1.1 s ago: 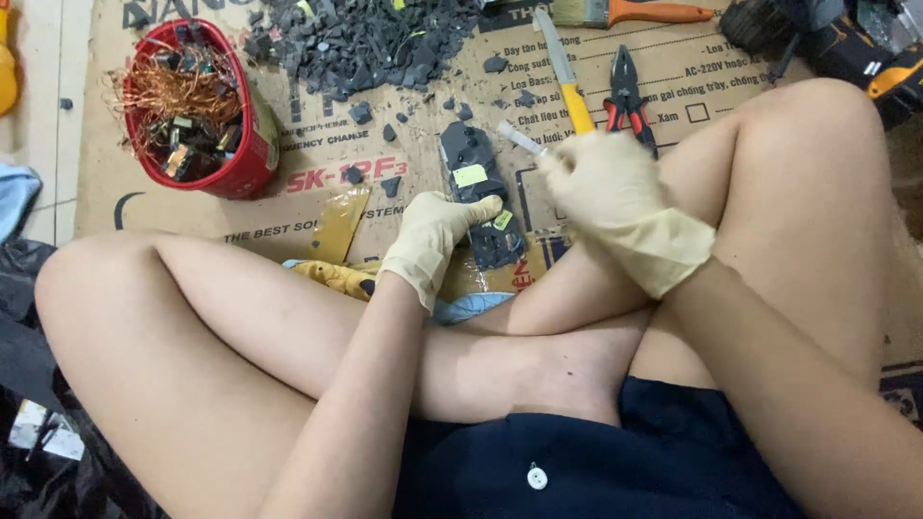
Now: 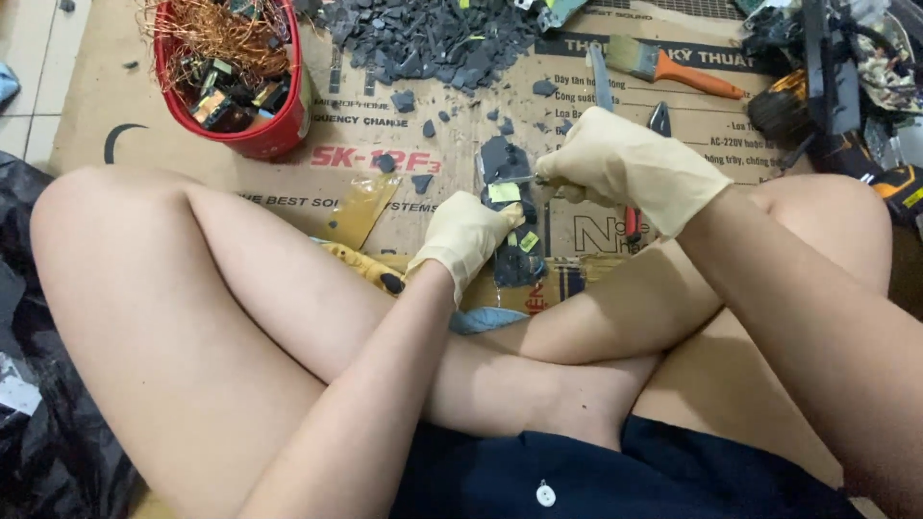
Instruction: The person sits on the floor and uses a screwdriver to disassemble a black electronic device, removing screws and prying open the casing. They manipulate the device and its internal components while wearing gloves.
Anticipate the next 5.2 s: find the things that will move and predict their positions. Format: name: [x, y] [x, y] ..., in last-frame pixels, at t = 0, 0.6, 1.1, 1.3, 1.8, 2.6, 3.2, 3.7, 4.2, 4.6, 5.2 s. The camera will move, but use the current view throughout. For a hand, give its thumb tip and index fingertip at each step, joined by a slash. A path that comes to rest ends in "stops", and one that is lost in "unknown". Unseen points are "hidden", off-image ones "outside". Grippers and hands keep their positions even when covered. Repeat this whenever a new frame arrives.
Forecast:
screwdriver with metal shaft and orange handle: [548, 180] [530, 194] [541, 204] [543, 172] [534, 178] [540, 198] [542, 199] [542, 189] [544, 184] [550, 179] [569, 171]
right hand: [547, 168]/[554, 188] [536, 170]/[545, 184] [544, 203]/[553, 222] [551, 162]/[560, 185] [534, 172]/[541, 196] [539, 180]/[568, 214] [544, 212]/[573, 214] [541, 189]/[546, 219] [537, 192]/[555, 202] [550, 168]/[546, 197] [582, 179]/[592, 178]

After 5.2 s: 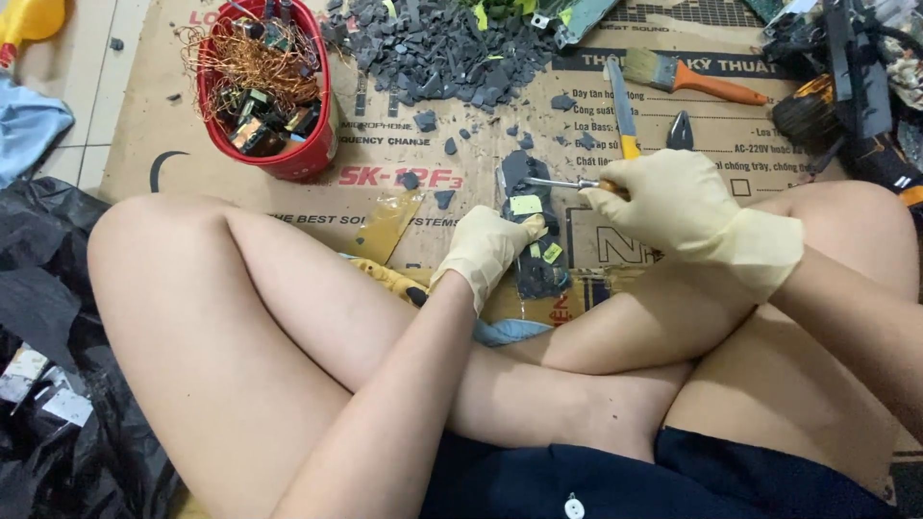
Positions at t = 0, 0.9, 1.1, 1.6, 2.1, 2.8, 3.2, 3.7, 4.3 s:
screwdriver with metal shaft and orange handle: [587, 185] [567, 190] [563, 188] [550, 206] [557, 193] [566, 195] [568, 209] [569, 211] [576, 201]
left hand: [555, 227]/[506, 237] [557, 225]/[507, 236] [555, 222]/[506, 235] [552, 220]/[505, 232] [550, 219]/[502, 228] [550, 222]/[502, 230] [550, 225]/[500, 232] [550, 224]/[495, 231] [516, 200]/[543, 149]
right hand: [600, 192]/[609, 191] [576, 195]/[578, 185] [573, 192]/[575, 193] [544, 202]/[573, 221] [563, 198]/[579, 212] [568, 194]/[579, 204] [566, 216]/[594, 218] [561, 221]/[588, 222] [577, 207]/[576, 208]

